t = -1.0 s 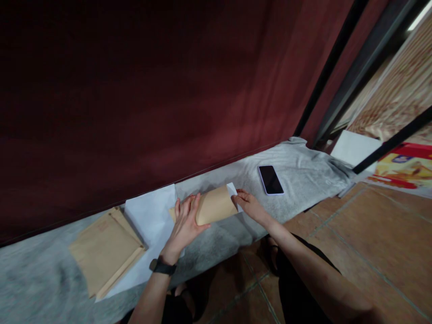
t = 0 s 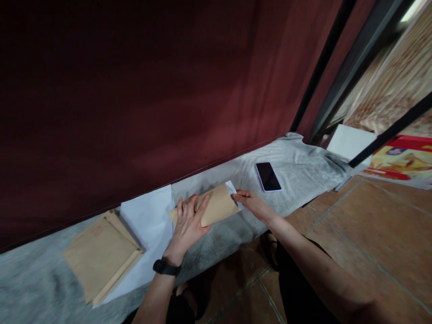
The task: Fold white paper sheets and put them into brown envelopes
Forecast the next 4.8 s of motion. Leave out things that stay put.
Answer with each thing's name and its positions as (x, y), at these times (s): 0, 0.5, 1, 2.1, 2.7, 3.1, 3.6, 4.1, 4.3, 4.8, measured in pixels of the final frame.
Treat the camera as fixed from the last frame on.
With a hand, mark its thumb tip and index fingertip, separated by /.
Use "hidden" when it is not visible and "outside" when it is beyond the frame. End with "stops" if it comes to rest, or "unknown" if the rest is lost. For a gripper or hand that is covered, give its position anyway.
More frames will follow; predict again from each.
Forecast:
brown envelope: (209, 206) (212, 207) (211, 200) (206, 187) (198, 193) (199, 192) (203, 193) (211, 195) (211, 195) (213, 198)
folded white paper: (233, 192) (237, 191) (240, 186) (235, 186) (226, 192) (226, 194) (224, 208) (225, 212) (223, 218) (221, 220)
left hand: (207, 221)/(207, 196) (213, 224)/(215, 198) (175, 200)/(183, 198) (192, 205)/(196, 206) (202, 202)/(201, 198) (203, 201)/(202, 199) (203, 199)/(201, 199) (219, 216)/(198, 197) (216, 223)/(205, 201) (216, 226)/(214, 208)
right hand: (231, 195)/(230, 201) (236, 195)/(236, 200) (238, 193)/(238, 199) (232, 191)/(236, 200) (224, 198)/(224, 205) (227, 198)/(225, 199) (230, 193)/(229, 188) (227, 202)/(232, 202) (228, 209)/(232, 210) (231, 214)/(232, 211)

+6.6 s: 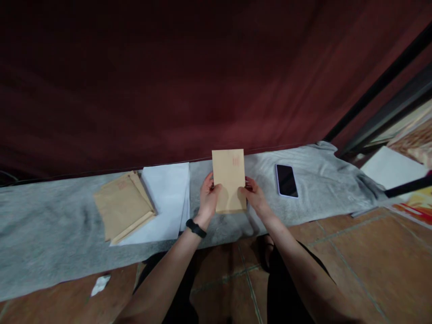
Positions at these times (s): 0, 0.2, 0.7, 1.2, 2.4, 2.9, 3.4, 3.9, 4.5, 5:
brown envelope: (229, 180) (229, 180) (229, 181) (226, 187) stops
left hand: (222, 187)/(214, 174) (222, 187)/(219, 178) (223, 188)/(222, 185) (220, 192)/(218, 178) (227, 225)/(230, 211) (223, 217)/(228, 211) (225, 229)/(229, 215) (236, 219)/(236, 205) (238, 184)/(238, 175) (228, 224)/(225, 208)
right hand: (240, 190)/(241, 181) (239, 193)/(239, 190) (239, 189)/(238, 188) (232, 198)/(230, 186) (241, 219)/(235, 209) (243, 210)/(239, 210) (229, 233)/(227, 215) (235, 231)/(235, 214) (237, 230)/(235, 211) (239, 228)/(235, 212)

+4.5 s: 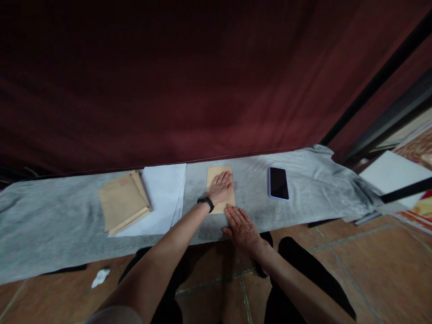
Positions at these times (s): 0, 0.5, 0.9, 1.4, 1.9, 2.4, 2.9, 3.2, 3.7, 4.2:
brown envelope: (220, 189) (220, 188) (220, 188) (228, 176) (221, 190) (221, 190) (220, 188) (220, 188) (220, 188) (237, 177)
left hand: (231, 184)/(232, 176) (218, 221)/(217, 207) (213, 212)/(209, 197) (228, 194)/(222, 183) (215, 206)/(214, 193) (227, 192)/(228, 183) (229, 197)/(233, 187) (225, 228)/(228, 212) (221, 218)/(225, 209) (227, 198)/(226, 192)
right hand: (226, 228)/(225, 210) (228, 226)/(225, 210) (223, 224)/(224, 209) (236, 199)/(230, 203) unknown

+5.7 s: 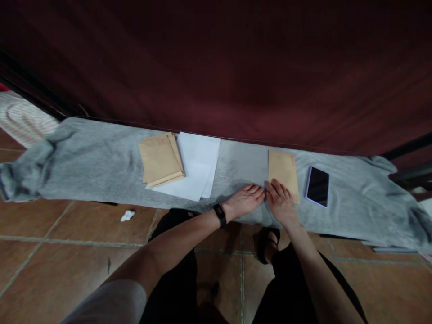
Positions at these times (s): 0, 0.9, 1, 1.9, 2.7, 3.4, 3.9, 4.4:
white paper sheet: (197, 165) (197, 165) (197, 165) (197, 165) (229, 177) (243, 180) stops
left hand: (258, 201)/(268, 199) (191, 165)/(184, 154) (199, 170)/(194, 160) (205, 179)/(201, 173) (247, 188)/(251, 188) (239, 187)/(239, 175) (242, 186)/(243, 175) (242, 185)/(243, 174)
right hand: (268, 194)/(266, 183) (269, 194)/(266, 182) (269, 194)/(266, 182) (269, 193)/(266, 182) (261, 179)/(253, 176) (265, 181)/(267, 167) (267, 181)/(266, 171) (270, 179)/(267, 171)

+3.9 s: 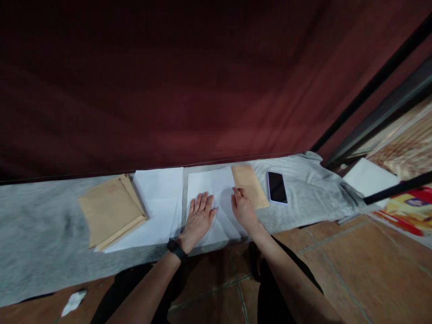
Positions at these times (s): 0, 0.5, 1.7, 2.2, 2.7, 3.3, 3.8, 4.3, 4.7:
left hand: (214, 210)/(212, 199) (213, 209)/(212, 197) (215, 200)/(213, 188) (210, 183)/(207, 175) (220, 229)/(220, 213) (215, 239)/(210, 220) (216, 241)/(211, 221) (222, 242)/(223, 222) (222, 243)/(222, 222)
right hand: (234, 198)/(232, 189) (238, 194)/(234, 187) (221, 205)/(221, 193) (222, 205)/(222, 192) (222, 206)/(222, 194) (223, 230)/(224, 212) (232, 225)/(233, 212) (217, 189)/(218, 179) (218, 182)/(222, 173)

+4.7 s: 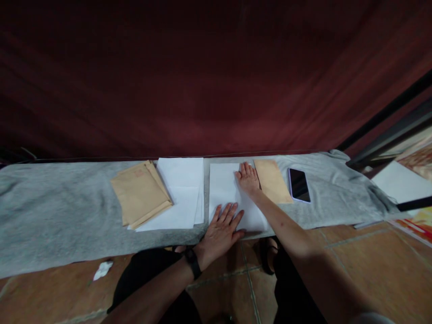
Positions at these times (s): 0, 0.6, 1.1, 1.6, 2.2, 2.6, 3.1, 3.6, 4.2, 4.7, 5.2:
left hand: (243, 233)/(243, 213) (236, 235)/(238, 217) (225, 234)/(229, 220) (220, 239)/(228, 230) (216, 211)/(216, 211) (213, 193)/(211, 200) (213, 185)/(212, 188) (213, 190)/(212, 190) (212, 192)/(210, 183) (213, 192)/(214, 186) (232, 197)/(232, 186)
right hand: (237, 174)/(241, 165) (253, 229)/(249, 212) (260, 230)/(253, 215) (267, 231)/(256, 223) (265, 219)/(260, 217) (262, 203)/(260, 207) (258, 195)/(259, 198) (256, 192)/(258, 190) (256, 198)/(255, 192) (239, 199)/(237, 187) (238, 201)/(238, 189)

